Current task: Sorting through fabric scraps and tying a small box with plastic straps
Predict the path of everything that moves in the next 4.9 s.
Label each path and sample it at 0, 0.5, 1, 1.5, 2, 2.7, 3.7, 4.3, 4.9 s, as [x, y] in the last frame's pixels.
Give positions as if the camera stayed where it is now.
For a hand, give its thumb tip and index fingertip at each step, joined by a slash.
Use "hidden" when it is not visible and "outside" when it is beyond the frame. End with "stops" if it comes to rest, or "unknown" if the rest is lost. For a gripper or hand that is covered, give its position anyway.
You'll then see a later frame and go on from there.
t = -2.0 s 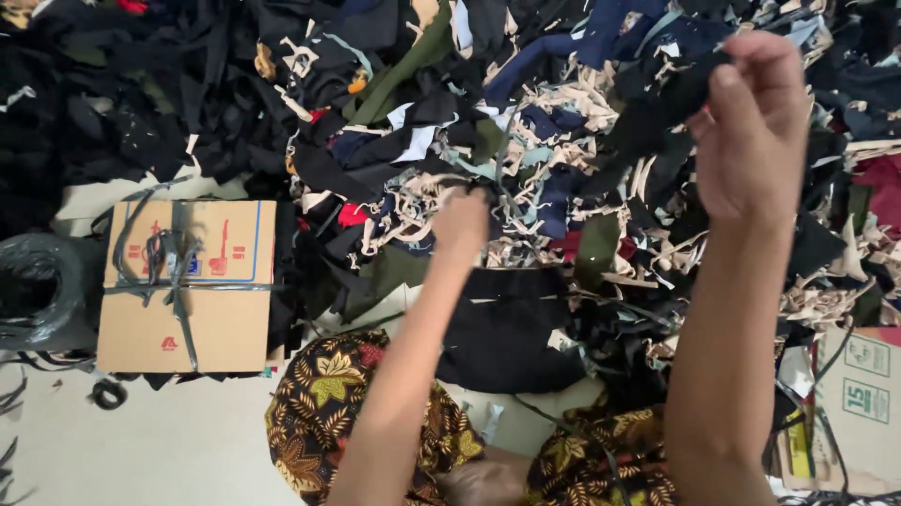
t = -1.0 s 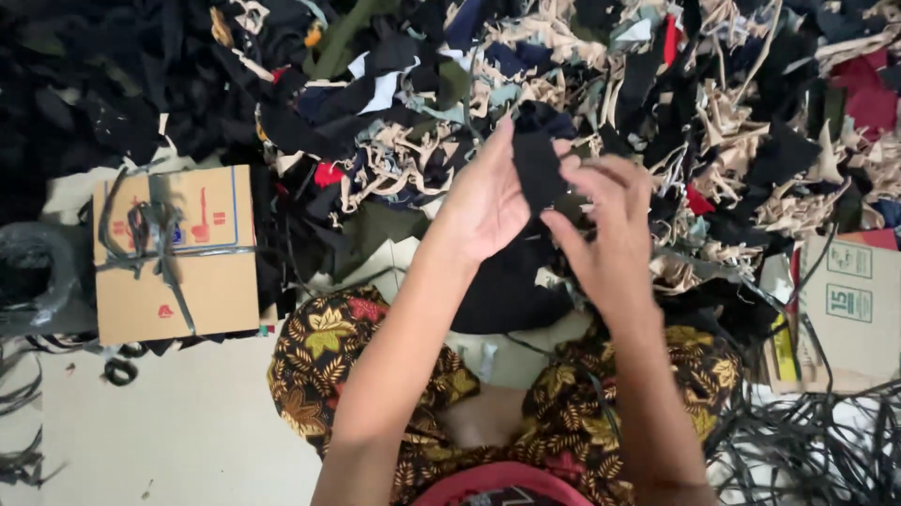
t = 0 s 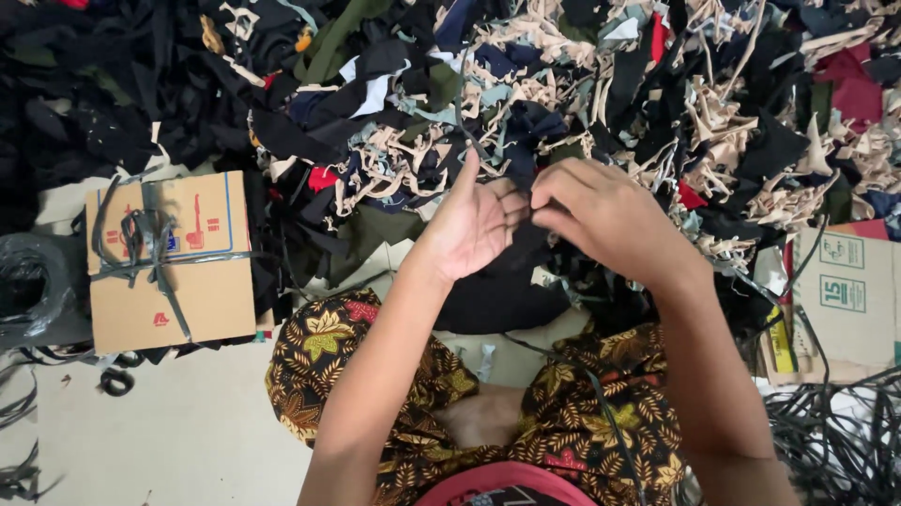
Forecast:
black fabric strip: [525, 232] [532, 231] [517, 225] [561, 258] [526, 268] [526, 268] [529, 273] [519, 278] [525, 284]
left hand: [467, 152]/[541, 180] [470, 147]/[527, 173] [515, 235]/[563, 264] [554, 217]/[547, 211] [523, 219]/[521, 209] [520, 227]/[519, 220] [517, 222]/[511, 215] [512, 241]/[505, 212] [534, 140]/[537, 110]
right hand: [527, 217]/[541, 211] [529, 238]/[542, 227] [573, 186]/[586, 190] [547, 331]/[553, 339] [536, 321]/[536, 327] [534, 220]/[525, 211] [537, 220]/[542, 211] [519, 229]/[516, 223] [557, 113]/[551, 103]

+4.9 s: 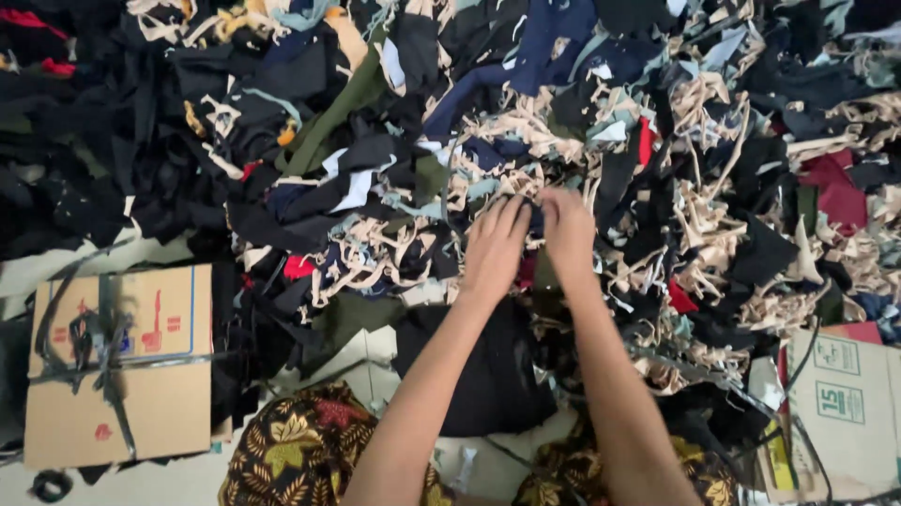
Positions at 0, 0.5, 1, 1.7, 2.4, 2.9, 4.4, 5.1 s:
bunch of beige fabric trimmings: [529, 208] [523, 195] [517, 200] [507, 311] [483, 358] [460, 386] stops
bunch of olive and maroon fabric scraps: [543, 273] [543, 273] [543, 273] [543, 273] [548, 268] [620, 222] [482, 346] [469, 342]
left hand: [519, 238]/[523, 209] [516, 196]/[510, 193] [508, 204]/[502, 187] [511, 327]/[501, 264] [490, 353]/[481, 313] [543, 292]/[532, 265] [444, 371]/[436, 363] [458, 365]/[447, 341]
right hand: [544, 207]/[538, 197] [527, 198]/[526, 188] [527, 212]/[517, 191] [502, 332]/[499, 295] [536, 280]/[547, 230] [639, 207]/[647, 180] [509, 339]/[510, 330] [491, 371]/[486, 348]

